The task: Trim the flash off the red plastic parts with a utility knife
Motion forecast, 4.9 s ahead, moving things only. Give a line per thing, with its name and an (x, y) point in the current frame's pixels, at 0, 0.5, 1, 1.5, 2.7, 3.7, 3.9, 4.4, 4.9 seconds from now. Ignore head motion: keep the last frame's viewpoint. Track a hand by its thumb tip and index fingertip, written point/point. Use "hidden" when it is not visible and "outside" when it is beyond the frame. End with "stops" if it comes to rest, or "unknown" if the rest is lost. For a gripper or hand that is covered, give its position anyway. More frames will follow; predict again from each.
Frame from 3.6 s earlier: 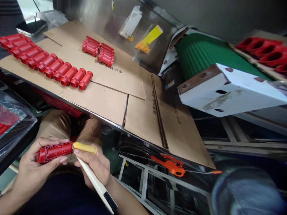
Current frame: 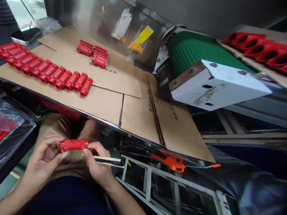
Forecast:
cream utility knife: (106, 161) (102, 171) (102, 187) (97, 189) (80, 210) (97, 183) (98, 183) (98, 186) (104, 159)
red plastic tube part: (74, 145) (73, 146) (64, 144) (62, 148) (63, 149) (59, 145) (58, 146) (58, 145) (62, 147)
left hand: (69, 149)/(63, 141) (66, 137)/(65, 135) (63, 138)/(62, 131) (68, 139)/(73, 134) (70, 139)/(75, 137) (59, 145)/(50, 140) (58, 146)/(49, 141) (58, 143)/(50, 139) (63, 145)/(55, 138)
right hand: (84, 149)/(84, 152) (76, 156)/(75, 158) (79, 173)/(73, 161) (71, 177)/(64, 170) (62, 199)/(53, 193) (78, 165)/(74, 154) (78, 164)/(74, 155) (77, 165)/(73, 158) (82, 158)/(80, 153)

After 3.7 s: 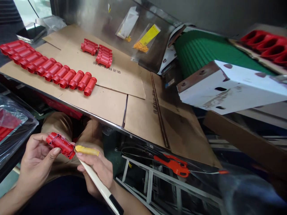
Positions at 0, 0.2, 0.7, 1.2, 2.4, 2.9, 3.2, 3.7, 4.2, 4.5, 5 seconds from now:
cream utility knife: (100, 185) (100, 186) (100, 188) (106, 160) (92, 184) (96, 182) (93, 182) (101, 145) (103, 179) stops
red plastic tube part: (61, 145) (60, 146) (61, 145) (64, 146) (65, 148) (65, 149) (66, 148) (65, 159) (58, 145) (58, 146) (58, 149)
left hand: (60, 145)/(51, 139) (60, 145)/(50, 141) (60, 143)/(52, 138) (64, 144)/(57, 137) (66, 149)/(61, 145) (65, 150)/(61, 144) (67, 149)/(62, 145) (63, 147)/(75, 141) (64, 145)/(63, 139) (65, 148)/(64, 139) (65, 148)/(59, 142)
right hand: (79, 166)/(76, 155) (79, 165)/(76, 155) (79, 166)/(75, 159) (84, 159)/(82, 153) (74, 160)/(70, 153) (76, 164)/(72, 153) (74, 161)/(70, 154) (78, 146)/(81, 149) (81, 161)/(77, 151) (78, 162)/(74, 151) (80, 159)/(76, 154)

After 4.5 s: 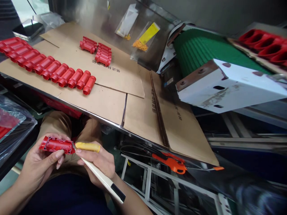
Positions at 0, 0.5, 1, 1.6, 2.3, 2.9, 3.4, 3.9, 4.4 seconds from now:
cream utility knife: (102, 177) (102, 177) (108, 181) (99, 185) (117, 163) (121, 168) (127, 157) (131, 147) (111, 153)
red plastic tube part: (57, 145) (57, 148) (58, 145) (59, 153) (63, 145) (102, 86) (96, 89) stops
red plastic tube part: (87, 47) (87, 47) (87, 47) (87, 47) (87, 47) (87, 47) (91, 46) (76, 113) (74, 148)
left hand: (65, 147)/(63, 138) (65, 147)/(58, 141) (68, 147)/(63, 142) (67, 153)/(60, 147) (70, 146)/(66, 138) (101, 90)/(98, 84) (103, 38)/(96, 48) (87, 109)/(88, 98) (73, 152)/(75, 144)
right hand: (78, 161)/(74, 150) (79, 158)/(76, 153) (77, 175)/(75, 167) (81, 161)/(78, 151) (100, 146)/(98, 141) (102, 149)/(98, 142) unknown

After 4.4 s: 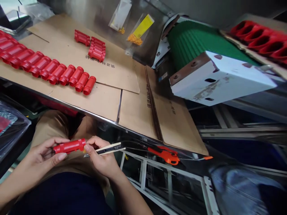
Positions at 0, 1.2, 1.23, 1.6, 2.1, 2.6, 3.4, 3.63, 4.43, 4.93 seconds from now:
cream utility knife: (107, 149) (104, 156) (103, 158) (100, 169) (102, 173) (95, 179) (91, 188) (92, 185) (92, 174) (89, 177)
red plastic tube part: (70, 146) (71, 143) (70, 144) (69, 145) (63, 140) (61, 142) (63, 149) (63, 150) (62, 146) (61, 146)
left hand: (67, 151)/(70, 143) (65, 148)/(61, 138) (65, 147)/(60, 138) (64, 138)/(60, 140) (64, 137)/(61, 127) (59, 137)/(61, 129) (64, 138)/(72, 133) (64, 139)/(72, 135) (62, 149)/(57, 145) (64, 150)/(60, 147)
right hand: (82, 144)/(84, 151) (81, 146)/(81, 149) (80, 147)/(80, 151) (76, 154)/(75, 158) (74, 161)/(75, 155) (71, 170)/(65, 160) (63, 179)/(56, 172) (64, 177)/(58, 172) (73, 158)/(70, 150) (69, 158)/(65, 152)

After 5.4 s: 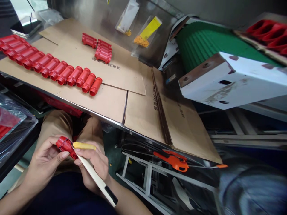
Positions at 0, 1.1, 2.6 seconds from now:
cream utility knife: (96, 178) (104, 154) (106, 190)
red plastic tube part: (67, 147) (60, 151) (61, 142)
left hand: (68, 150)/(65, 146) (66, 155)/(68, 139) (66, 144)/(62, 147)
right hand: (77, 162)/(74, 153) (79, 147)/(79, 148) (71, 183)/(71, 176)

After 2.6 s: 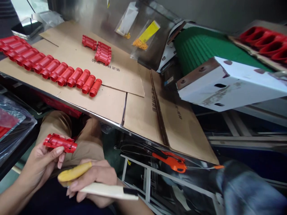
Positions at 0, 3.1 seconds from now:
cream utility knife: (105, 191) (125, 141)
red plastic tube part: (89, 44) (101, 129)
left hand: (65, 145)/(61, 148) (85, 147)/(85, 135)
right hand: (70, 184)/(70, 176) (102, 134)/(100, 136)

